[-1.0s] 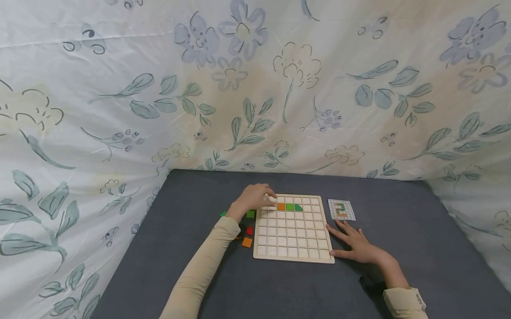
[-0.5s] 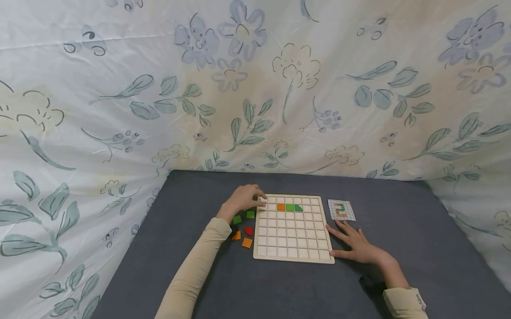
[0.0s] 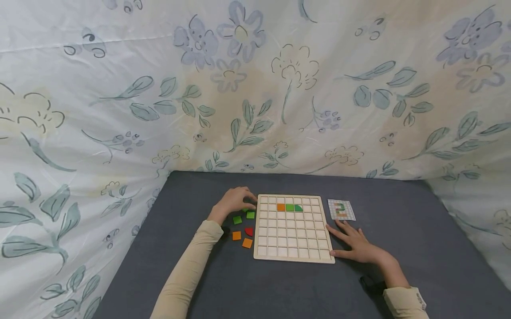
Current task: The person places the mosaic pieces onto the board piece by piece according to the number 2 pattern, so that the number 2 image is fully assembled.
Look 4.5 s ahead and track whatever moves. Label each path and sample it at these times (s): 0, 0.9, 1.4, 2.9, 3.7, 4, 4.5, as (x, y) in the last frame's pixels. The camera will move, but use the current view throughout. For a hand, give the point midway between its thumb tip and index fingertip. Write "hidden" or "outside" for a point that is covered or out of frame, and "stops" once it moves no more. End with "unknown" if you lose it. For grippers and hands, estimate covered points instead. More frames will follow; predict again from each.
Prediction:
light green square tile: (245, 209) (245, 209) (245, 207) (256, 206) (271, 207) (277, 209) (284, 209)
left hand: (258, 206) (246, 208) (246, 208) (257, 208) (272, 209) (277, 211) (285, 212)

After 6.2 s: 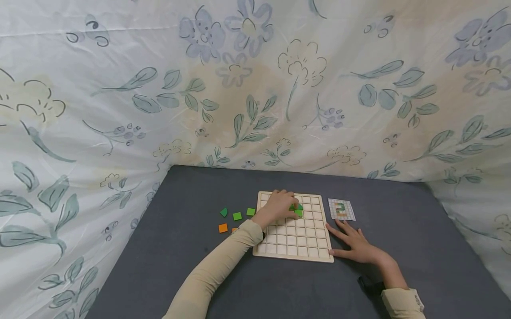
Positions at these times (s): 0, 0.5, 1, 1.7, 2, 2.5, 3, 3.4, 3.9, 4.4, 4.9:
left hand: (300, 216) (301, 216) (302, 213) (293, 212) (288, 210) (277, 208) (262, 206) (252, 206) (240, 209) (231, 213) (225, 212)

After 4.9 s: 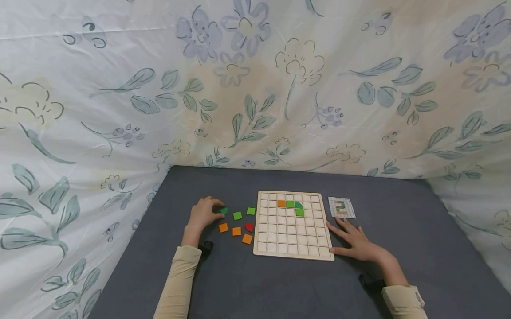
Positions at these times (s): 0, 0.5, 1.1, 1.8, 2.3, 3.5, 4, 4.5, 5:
dark green quarter-circle tile: (224, 211) (223, 211) (224, 210) (235, 209) (248, 211) (275, 219) (284, 219) (294, 221) (298, 221)
left hand: (225, 212) (222, 214) (223, 212) (234, 211) (248, 214) (276, 221) (285, 220) (295, 222) (299, 222)

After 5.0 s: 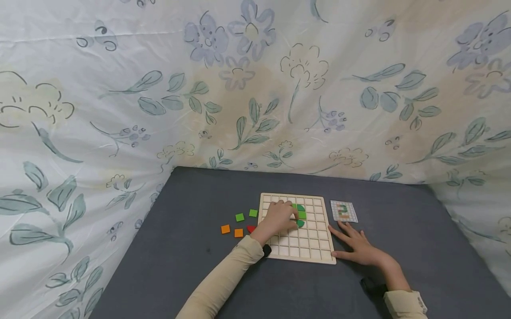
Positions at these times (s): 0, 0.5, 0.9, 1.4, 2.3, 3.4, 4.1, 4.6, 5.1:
left hand: (301, 225) (303, 226) (303, 226) (302, 226) (303, 225) (279, 215) (260, 212) (252, 213) (252, 214)

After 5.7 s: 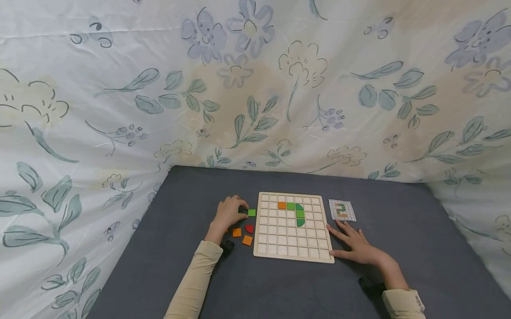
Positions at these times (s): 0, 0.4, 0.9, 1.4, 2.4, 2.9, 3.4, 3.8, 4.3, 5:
light green square tile: (252, 213) (252, 213) (252, 212) (256, 211) (272, 216) (281, 218) (286, 219) (289, 221) stops
left hand: (250, 214) (251, 215) (250, 213) (255, 212) (272, 216) (280, 218) (286, 221) (289, 221) stops

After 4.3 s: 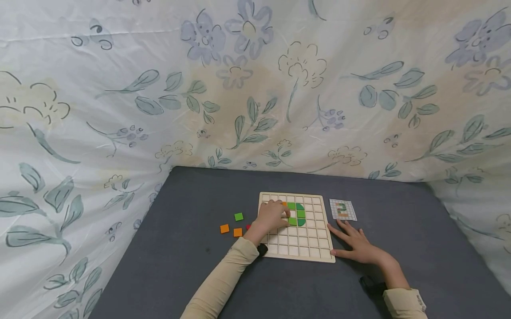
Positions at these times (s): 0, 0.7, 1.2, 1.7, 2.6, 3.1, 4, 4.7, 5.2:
left hand: (292, 223) (290, 222) (285, 219) (274, 216) (261, 223) (257, 227) (252, 226) stops

